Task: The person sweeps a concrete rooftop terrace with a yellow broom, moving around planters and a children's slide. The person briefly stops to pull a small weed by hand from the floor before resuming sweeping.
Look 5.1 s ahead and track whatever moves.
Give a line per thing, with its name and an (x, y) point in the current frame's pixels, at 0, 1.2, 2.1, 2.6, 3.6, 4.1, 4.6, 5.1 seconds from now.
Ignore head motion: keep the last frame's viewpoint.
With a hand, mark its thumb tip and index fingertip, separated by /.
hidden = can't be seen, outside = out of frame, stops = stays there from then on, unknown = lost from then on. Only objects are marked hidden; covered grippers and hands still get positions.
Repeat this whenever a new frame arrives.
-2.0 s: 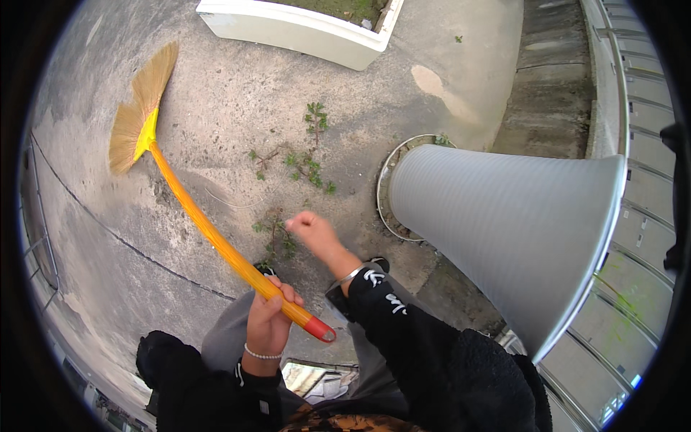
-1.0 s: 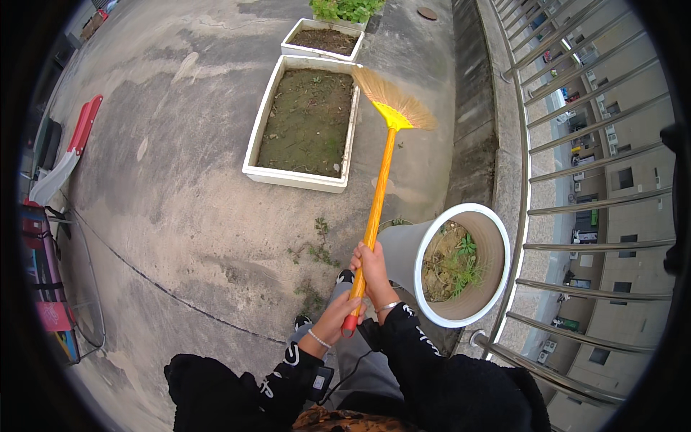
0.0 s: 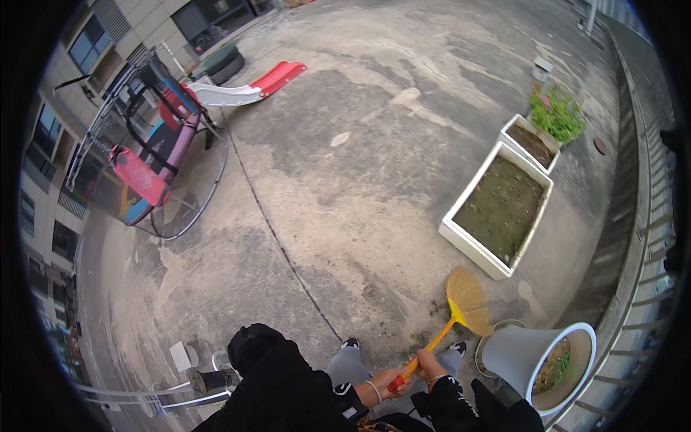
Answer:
yellow straw broom: (445, 330) (392, 354) (378, 388) (284, 216) (350, 150) (302, 143) (254, 316) (328, 316)
left hand: (404, 368)/(409, 372) (335, 386)/(346, 375) (338, 392)/(349, 395) (245, 264)/(248, 266) (323, 164)/(325, 168) (292, 186)/(304, 187) (291, 312)/(299, 310) (358, 284)/(363, 283)
right hand: (416, 351)/(413, 354) (345, 359)/(343, 360) (356, 383)/(354, 383) (266, 241)/(265, 245) (336, 174)/(334, 176) (309, 169)/(312, 171) (292, 316)/(297, 317) (353, 285)/(359, 284)

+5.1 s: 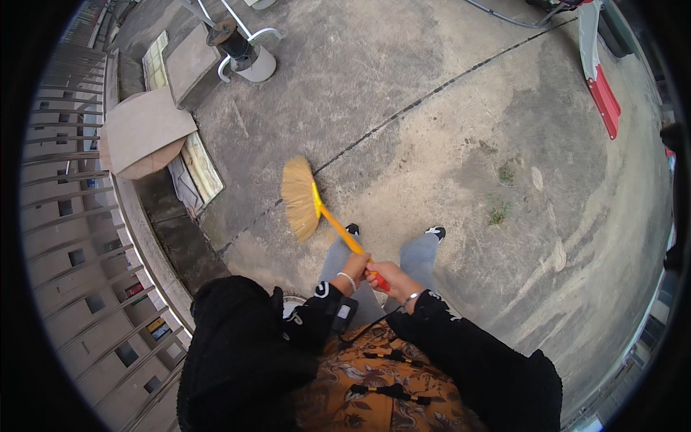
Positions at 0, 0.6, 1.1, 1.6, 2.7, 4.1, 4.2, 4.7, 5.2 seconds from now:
yellow straw broom: (333, 221) (544, 203) (436, 141) (575, 125) (592, 91) (628, 131) (624, 137) (574, 117) (631, 145)
left hand: (370, 254)/(371, 261) (524, 250)/(515, 232) (457, 179)/(450, 175) (563, 160)/(551, 154) (592, 110)/(584, 110) (614, 94)/(611, 102) (611, 90)/(607, 99) (586, 96)/(581, 97) (630, 117)/(629, 125)
right hand: (367, 263)/(368, 270) (513, 262)/(509, 256) (467, 184)/(466, 190) (559, 153)/(556, 152) (590, 103)/(588, 102) (612, 113)/(604, 104) (606, 116)/(596, 110) (566, 102)/(565, 96) (621, 122)/(615, 123)

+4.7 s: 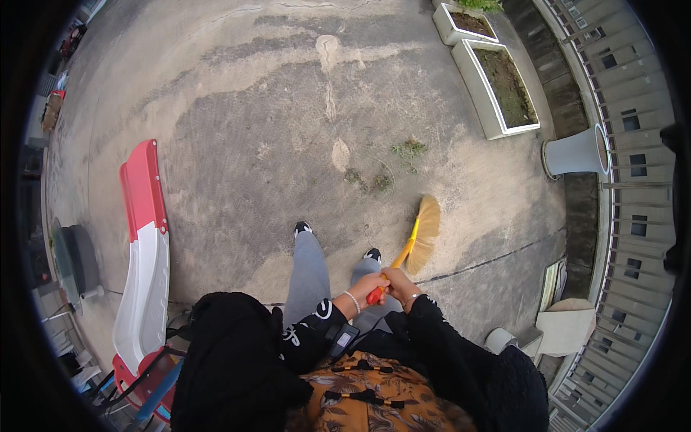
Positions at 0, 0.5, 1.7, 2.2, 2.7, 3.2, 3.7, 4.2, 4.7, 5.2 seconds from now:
yellow straw broom: (404, 254) (230, 153) (317, 75) (400, 99) (199, 47) (224, 28) (165, 30) (209, 100) (311, 97) (168, 45)
left hand: (389, 282)/(392, 280) (256, 224)/(241, 200) (361, 129)/(335, 117) (386, 116)/(390, 116) (205, 56)/(203, 62) (216, 31)/(221, 32) (181, 29)/(193, 30) (234, 79)/(237, 74) (302, 74)/(304, 73) (191, 16)/(193, 24)
right hand: (381, 268)/(377, 274) (239, 203)/(246, 202) (318, 127)/(318, 133) (382, 126)/(375, 130) (206, 68)/(208, 76) (231, 49)/(230, 52) (186, 23)/(190, 23) (232, 31)/(244, 38) (297, 58)/(301, 51) (191, 7)/(194, 8)

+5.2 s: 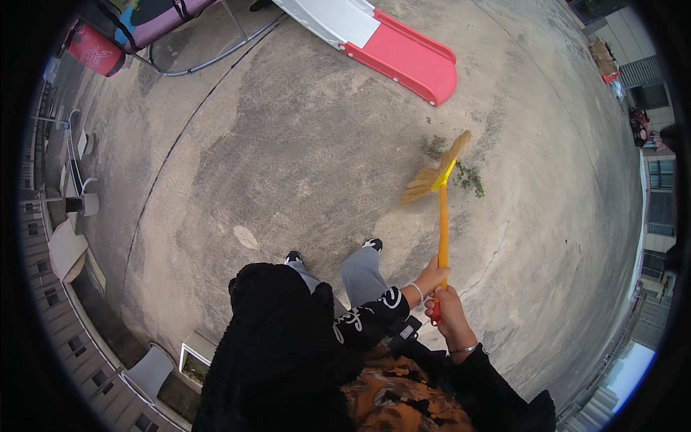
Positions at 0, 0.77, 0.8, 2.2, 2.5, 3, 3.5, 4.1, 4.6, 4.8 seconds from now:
yellow straw broom: (444, 216) (334, 116) (345, 109) (521, 120) (555, 98) (550, 132) (467, 155) (548, 81) (535, 157) (534, 160)
pulled green weeds: (469, 178) (469, 178) (469, 178) (469, 178) (469, 178) (469, 178) (469, 178) (529, 110) (526, 96) (526, 96)
left hand: (449, 269)/(445, 260) (365, 157)/(356, 153) (375, 152)/(364, 147) (523, 146)/(518, 149) (547, 116)/(544, 119) (542, 94)/(534, 108) (478, 128)/(472, 127) (535, 68)/(532, 72) (533, 126)/(528, 129) (540, 132)/(537, 134)
right hand: (437, 287)/(435, 288) (383, 153)/(379, 160) (395, 145)/(390, 152) (530, 142)/(527, 143) (560, 120)/(547, 118) (527, 111)/(518, 105) (452, 139)/(447, 135) (524, 68)/(519, 69) (515, 137)/(513, 135) (514, 142)/(513, 139)

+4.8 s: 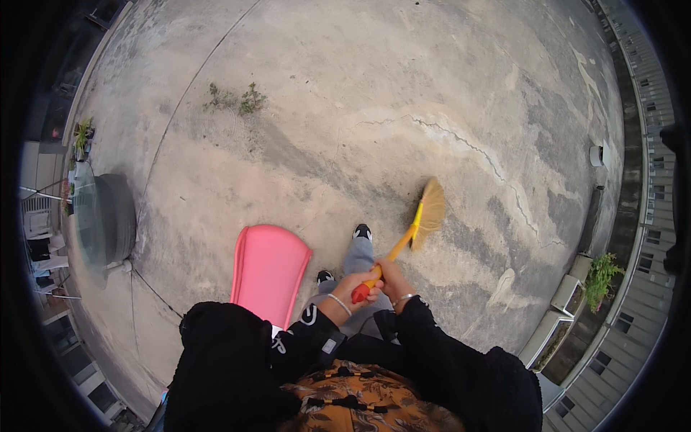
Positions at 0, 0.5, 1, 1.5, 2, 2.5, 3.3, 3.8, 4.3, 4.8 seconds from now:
yellow straw broom: (402, 243) (325, 118) (378, 163) (253, 65) (439, 69) (346, 4) outside outside outside outside
left hand: (375, 273)/(377, 273) (349, 209)/(348, 204) (359, 186)/(362, 186) (277, 112)/(271, 104) (416, 81)/(419, 84) (385, 17)/(377, 18) outside outside outside outside
right hand: (376, 260)/(374, 264) (321, 188)/(323, 192) (361, 188)/(359, 193) (259, 110)/(264, 114) (409, 92)/(405, 98) (349, 38)/(348, 47) (378, 4)/(379, 9) outside outside outside

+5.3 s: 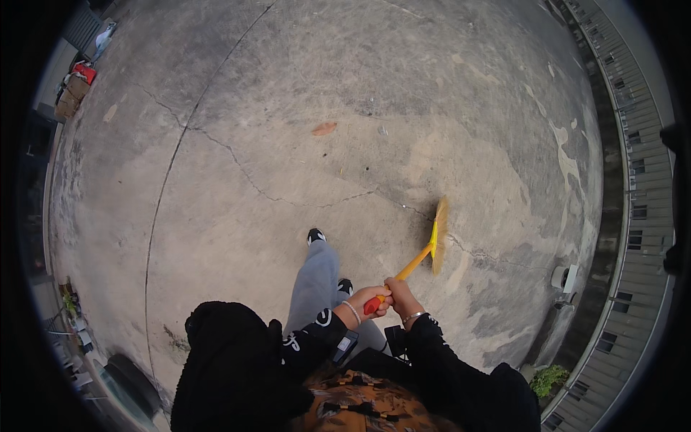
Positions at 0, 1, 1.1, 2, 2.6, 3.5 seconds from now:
yellow straw broom: (418, 259) (408, 126) (436, 136) (340, 73) (321, 77) (316, 21)
left hand: (389, 289)/(389, 293) (386, 183)/(388, 186) (412, 167)/(412, 173) (385, 127)/(387, 129) (302, 92)/(305, 93) (304, 27)/(306, 30)
right hand: (386, 279)/(382, 284) (376, 178)/(381, 182) (405, 171)/(403, 179) (358, 133)/(363, 132) (301, 124)/(309, 128) (308, 50)/(310, 55)

